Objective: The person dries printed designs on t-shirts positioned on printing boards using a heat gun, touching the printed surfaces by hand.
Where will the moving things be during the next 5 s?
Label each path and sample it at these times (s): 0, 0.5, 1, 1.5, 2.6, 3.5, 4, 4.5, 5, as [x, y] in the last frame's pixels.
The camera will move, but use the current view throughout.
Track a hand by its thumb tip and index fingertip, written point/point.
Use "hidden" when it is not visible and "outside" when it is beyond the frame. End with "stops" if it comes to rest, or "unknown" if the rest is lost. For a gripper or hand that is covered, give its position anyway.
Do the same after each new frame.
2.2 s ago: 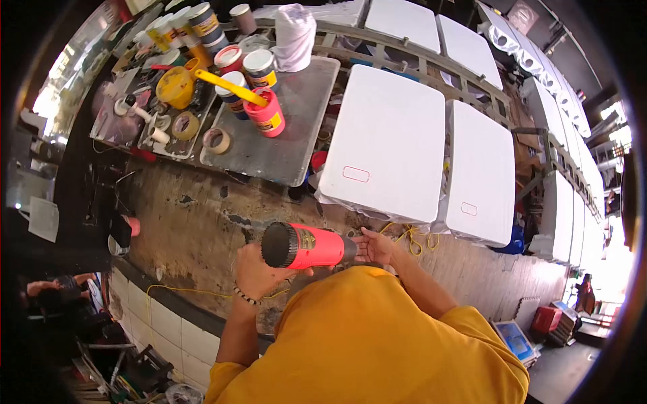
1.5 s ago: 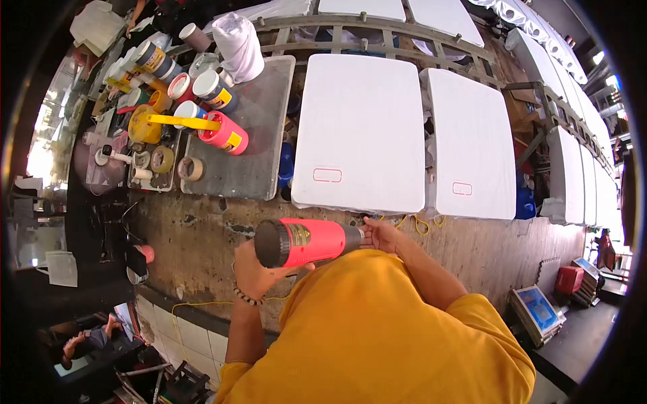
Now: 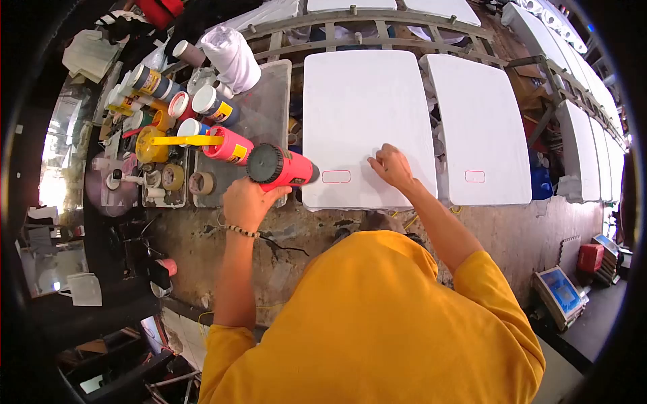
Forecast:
red and black heat gun: [281, 169] [331, 151] [289, 169] [319, 220] [298, 157] [296, 155] [289, 172] [324, 166] [327, 159]
left hand: [288, 189]/[267, 185] [341, 174]/[317, 163] [302, 191]/[282, 176] [305, 246]/[276, 217] [311, 177]/[286, 173] [307, 175]/[281, 171] [300, 191]/[277, 186] [334, 188]/[309, 179] [335, 182]/[312, 171]
right hand: [370, 160]/[380, 163] [372, 148]/[366, 137] [369, 142]/[364, 141] [379, 170]/[364, 184] [358, 151]/[352, 138] [359, 149]/[353, 136] stops

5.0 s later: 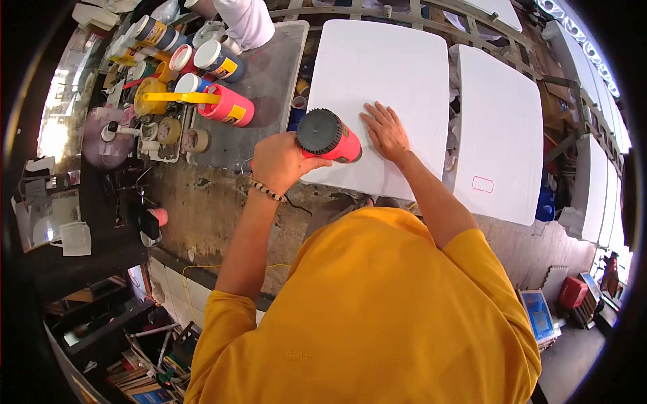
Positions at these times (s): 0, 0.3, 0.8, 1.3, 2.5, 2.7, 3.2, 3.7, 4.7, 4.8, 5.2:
red and black heat gun: [328, 137] [300, 150] [273, 136] [284, 181] [530, 233] [539, 244] [538, 244] [494, 187] [527, 176] [526, 176] [502, 179]
left hand: [331, 165]/[308, 148] [305, 178]/[282, 161] [278, 161]/[257, 148] [284, 201]/[277, 189] [525, 249]/[521, 232] [534, 255]/[529, 237] [532, 256]/[526, 236] [499, 209]/[477, 203] [526, 198]/[511, 183] [527, 196]/[512, 182] [502, 201]/[488, 193]
right hand: [370, 128]/[363, 114] [367, 130]/[361, 115] [368, 130]/[362, 114] [396, 162]/[376, 175] [575, 220]/[539, 194] [524, 194]/[509, 209] [522, 195]/[513, 210] [508, 158]/[508, 148] [505, 157]/[503, 140] stops

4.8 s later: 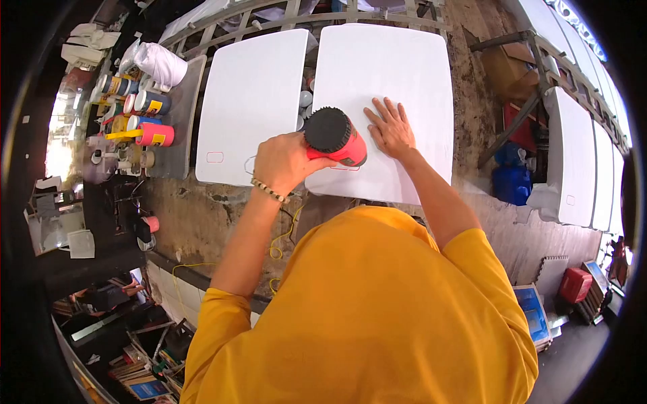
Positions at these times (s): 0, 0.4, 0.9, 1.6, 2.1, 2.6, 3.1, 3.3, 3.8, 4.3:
red and black heat gun: [335, 138] [289, 150] [310, 154] [332, 136] [280, 145] [329, 140] [304, 185] [293, 182] [309, 171] [441, 202]
left hand: [338, 162]/[308, 150] [293, 174]/[265, 168] [312, 174]/[286, 162] [328, 158]/[303, 144] [282, 166]/[259, 158] [332, 165]/[301, 159] [294, 208]/[282, 195] [283, 199]/[274, 185] [301, 197]/[298, 181] [424, 233]/[423, 213]
right hand: [371, 125]/[368, 107] [368, 128]/[366, 108] [367, 128]/[365, 107] [375, 122]/[370, 107] [374, 122]/[370, 106] [380, 117]/[375, 110] [407, 151]/[388, 163] [404, 156]/[386, 167] [438, 159]/[415, 162] [490, 210]/[475, 201]

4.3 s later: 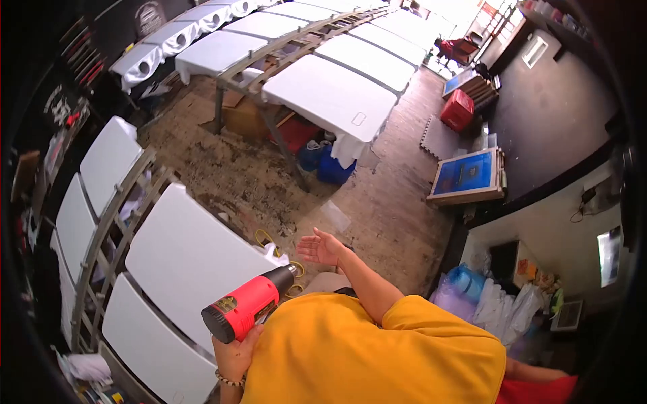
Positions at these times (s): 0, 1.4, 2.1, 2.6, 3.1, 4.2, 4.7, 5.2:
red and black heat gun: [248, 303] [419, 91] [372, 88] [366, 82] [352, 90] [355, 98] [366, 95] [366, 91]
left hand: [261, 328]/[250, 319] [419, 98]/[410, 96] [383, 91]/[371, 92] [376, 84]/[364, 88] [363, 92]/[352, 95] [367, 98]/[355, 103] [380, 96]/[370, 102] [380, 96]/[369, 98]
right hand: [314, 226]/[301, 238] [439, 118]/[434, 123] [354, 97]/[341, 90] stops

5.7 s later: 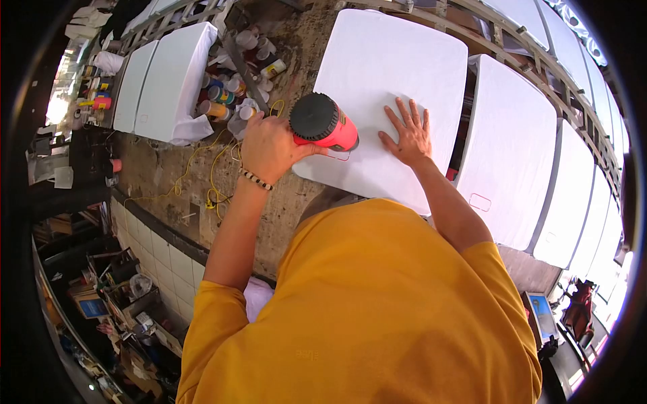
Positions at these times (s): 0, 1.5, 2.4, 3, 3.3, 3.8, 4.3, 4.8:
red and black heat gun: [322, 124] [442, 219] [522, 198] [501, 194] [506, 205] [522, 213] [530, 200] [500, 186]
left hand: [327, 154]/[297, 135] [449, 247]/[427, 226] [517, 223]/[508, 206] [497, 219]/[485, 206] [501, 230]/[489, 215] [517, 235]/[508, 222] [523, 223]/[516, 208] [493, 212]/[482, 194]

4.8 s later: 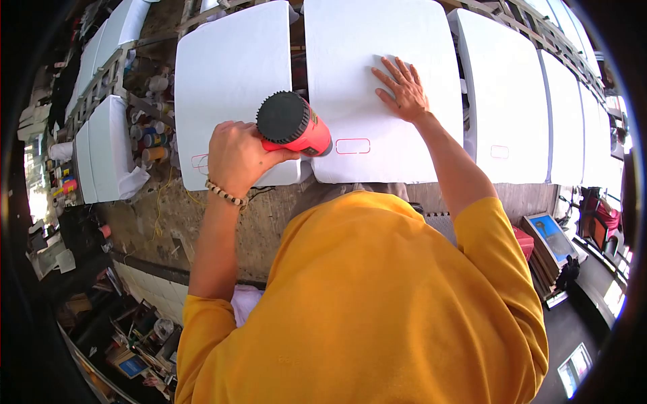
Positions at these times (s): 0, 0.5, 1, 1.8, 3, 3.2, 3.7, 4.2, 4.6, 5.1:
red and black heat gun: [293, 125] [340, 136] [453, 171] [541, 149] [528, 149] [530, 154] [540, 155] [545, 144] [528, 134] [531, 150]
left hand: [299, 157]/[266, 147] [342, 166]/[314, 148] [460, 196]/[439, 174] [540, 169]/[534, 155] [528, 171]/[520, 161] [530, 175]/[522, 166] [539, 176]/[534, 165] [543, 164]/[537, 153] [527, 156]/[519, 142] [532, 171]/[524, 160]
right hand: [376, 90]/[372, 69] [376, 92]/[372, 69] [480, 102]/[479, 88] [518, 121]/[519, 103] unknown

